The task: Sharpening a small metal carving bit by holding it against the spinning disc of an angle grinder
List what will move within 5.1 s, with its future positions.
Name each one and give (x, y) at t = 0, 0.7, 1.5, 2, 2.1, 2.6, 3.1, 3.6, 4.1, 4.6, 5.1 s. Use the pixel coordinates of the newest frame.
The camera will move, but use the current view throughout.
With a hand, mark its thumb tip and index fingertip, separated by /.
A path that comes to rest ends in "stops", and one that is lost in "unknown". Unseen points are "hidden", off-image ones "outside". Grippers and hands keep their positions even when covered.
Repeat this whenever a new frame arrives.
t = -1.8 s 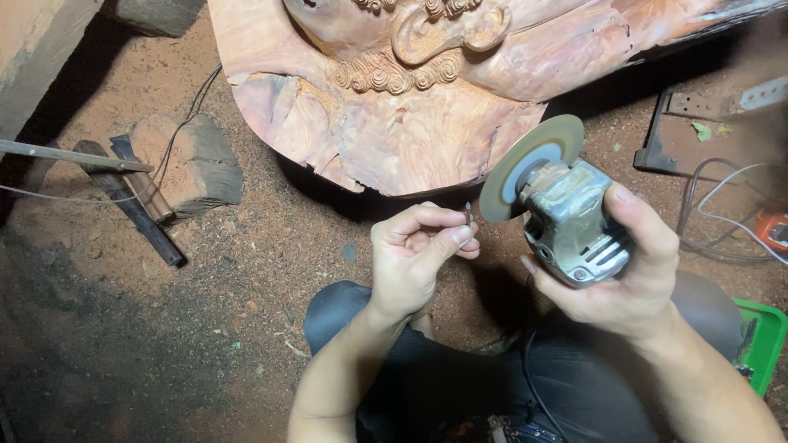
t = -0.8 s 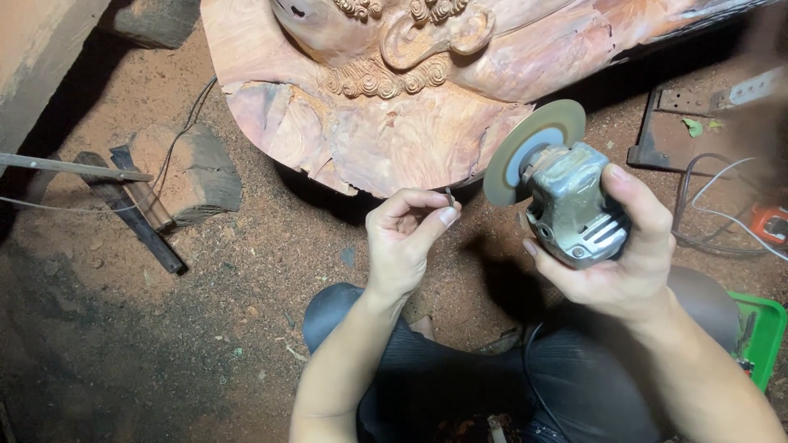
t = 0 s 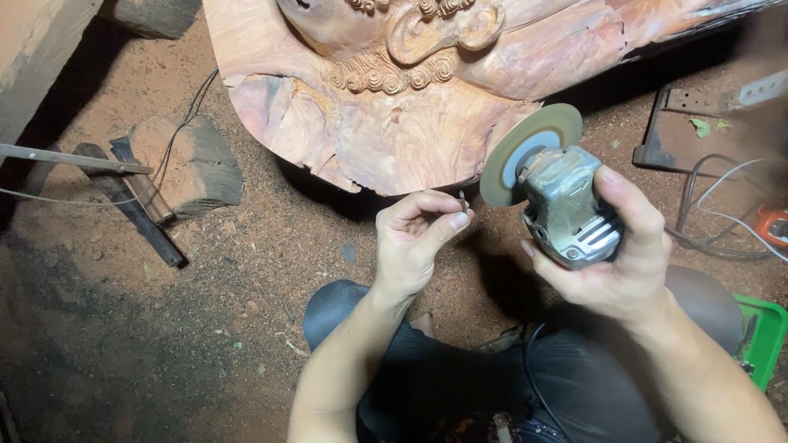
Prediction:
angle grinder with disc: (560, 194) (546, 198) (545, 200) (544, 200) (543, 200) (543, 200) (543, 200) (542, 200) (564, 190) (570, 191) (558, 197)
right hand: (530, 244)/(613, 183) (517, 249)/(593, 186) (516, 250)/(588, 186) (516, 249)/(585, 186) (516, 249)/(586, 186) (514, 245)/(584, 184) (516, 249)/(585, 187) (517, 248)/(586, 185) (533, 248)/(618, 181) (534, 248)/(624, 182) (522, 241)/(603, 187)

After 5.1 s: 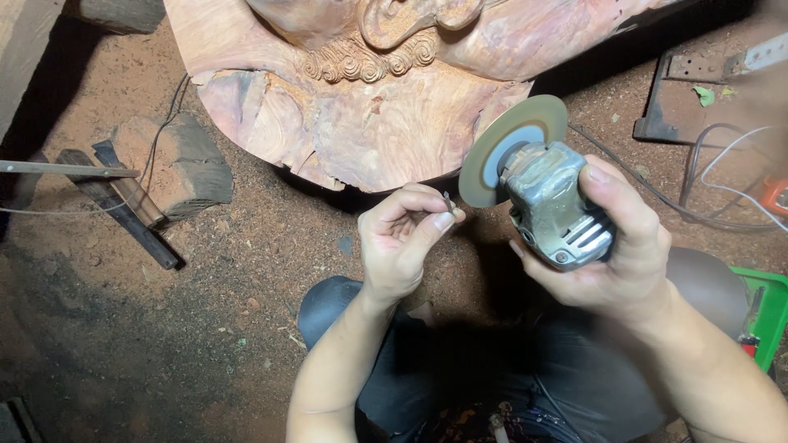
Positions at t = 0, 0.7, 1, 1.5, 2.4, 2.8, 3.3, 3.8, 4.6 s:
angle grinder with disc: (548, 190) (535, 195) (535, 194) (534, 195) (532, 195) (532, 195) (533, 194) (577, 178) (559, 189)
right hand: (513, 235)/(595, 179) (510, 245)/(580, 184) (511, 245)/(581, 182) (511, 243)/(581, 182) (510, 244)/(578, 182) (510, 245)/(580, 182) (511, 246)/(580, 183) (536, 240)/(641, 168) (522, 242)/(611, 177)

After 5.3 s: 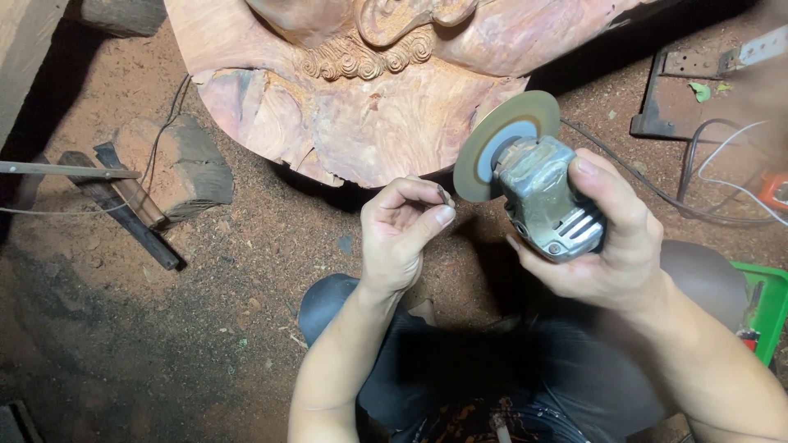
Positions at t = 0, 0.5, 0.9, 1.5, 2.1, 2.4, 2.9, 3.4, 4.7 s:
angle grinder with disc: (539, 185) (535, 186) (534, 187) (533, 188) (532, 189) (531, 189) (531, 190) (532, 190) (564, 179)
right hand: (512, 233)/(586, 169) (509, 233)/(580, 171) (509, 233)/(578, 173) (510, 235)/(577, 173) (510, 235)/(577, 174) (511, 238)/(575, 175) (511, 239)/(576, 175) (513, 239)/(578, 177) (528, 237)/(618, 167)

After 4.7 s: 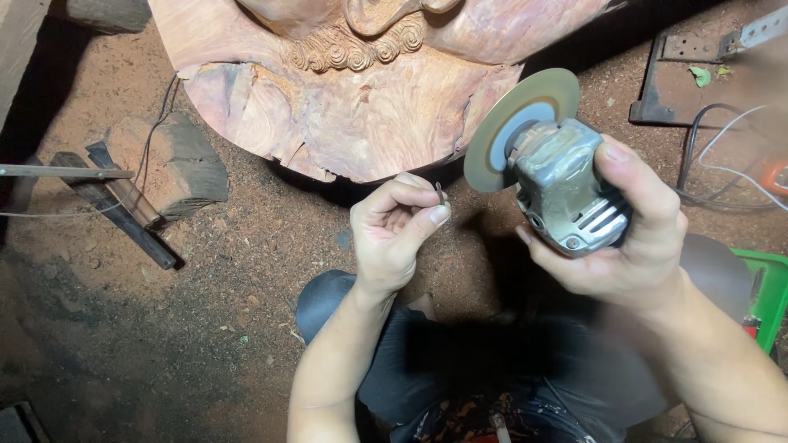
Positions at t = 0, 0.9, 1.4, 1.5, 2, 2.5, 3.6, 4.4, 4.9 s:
angle grinder with disc: (559, 170) (542, 179) (533, 183) (532, 182) (531, 183) (531, 183) (532, 184) (554, 175) (543, 180)
right hand: (523, 230)/(614, 156) (514, 227)/(589, 166) (510, 233)/(580, 169) (509, 234)/(577, 171) (508, 233)/(578, 171) (509, 234)/(579, 172) (509, 234)/(580, 173) (519, 226)/(605, 162) (515, 229)/(589, 165)

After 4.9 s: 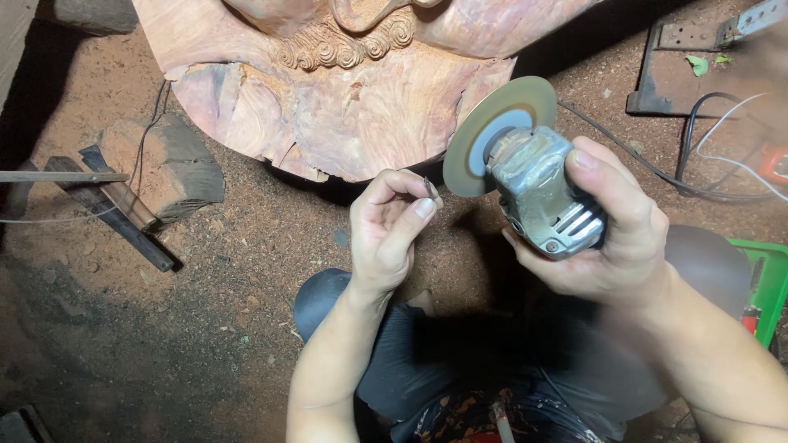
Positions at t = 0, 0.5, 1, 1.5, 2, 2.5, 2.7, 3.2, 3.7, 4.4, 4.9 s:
angle grinder with disc: (536, 176) (530, 177) (527, 179) (526, 180) (525, 180) (525, 179) (525, 179) (531, 176) (553, 165) (536, 167) (540, 168)
small metal carving bit: (430, 190) (433, 187) (435, 189) (435, 190) (435, 191) (436, 190) (436, 191) (438, 191) (441, 183) stops
right hand: (508, 226)/(581, 161) (504, 228)/(576, 164) (501, 228)/(574, 168) (501, 225)/(571, 169) (502, 229)/(571, 168) (503, 229)/(571, 165) (502, 227)/(572, 165) (505, 225)/(577, 160) (524, 223)/(611, 153) (512, 225)/(585, 150) (516, 225)/(593, 150)

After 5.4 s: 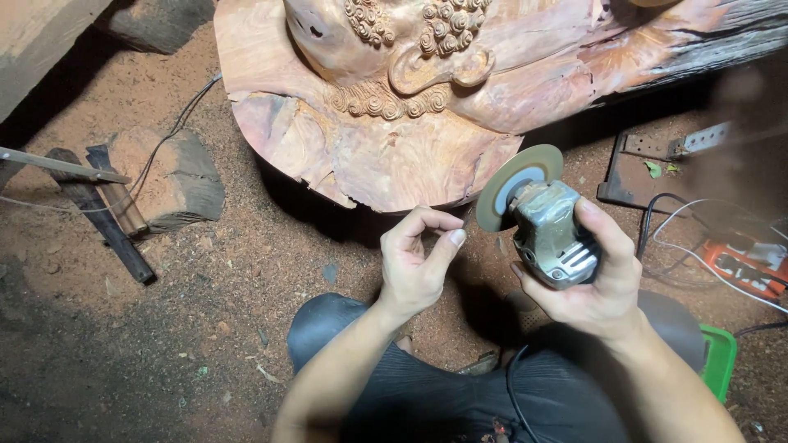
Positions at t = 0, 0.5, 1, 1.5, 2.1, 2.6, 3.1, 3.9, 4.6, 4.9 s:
left hand: (460, 231)/(460, 227) (462, 232)/(462, 228) (460, 233)/(459, 227) (460, 231)/(456, 220) (460, 231)/(457, 222) (457, 229)/(455, 222) (458, 231)/(456, 223) (459, 231)/(456, 210) (456, 230)/(452, 218) (456, 229)/(453, 219)
right hand: (520, 269)/(591, 213) (516, 269)/(583, 214) (528, 261)/(598, 209) (526, 259)/(596, 207) (517, 266)/(574, 211) (517, 266)/(580, 210) (521, 265)/(584, 212) (524, 259)/(597, 208) (520, 265)/(587, 212) (514, 269)/(572, 213)

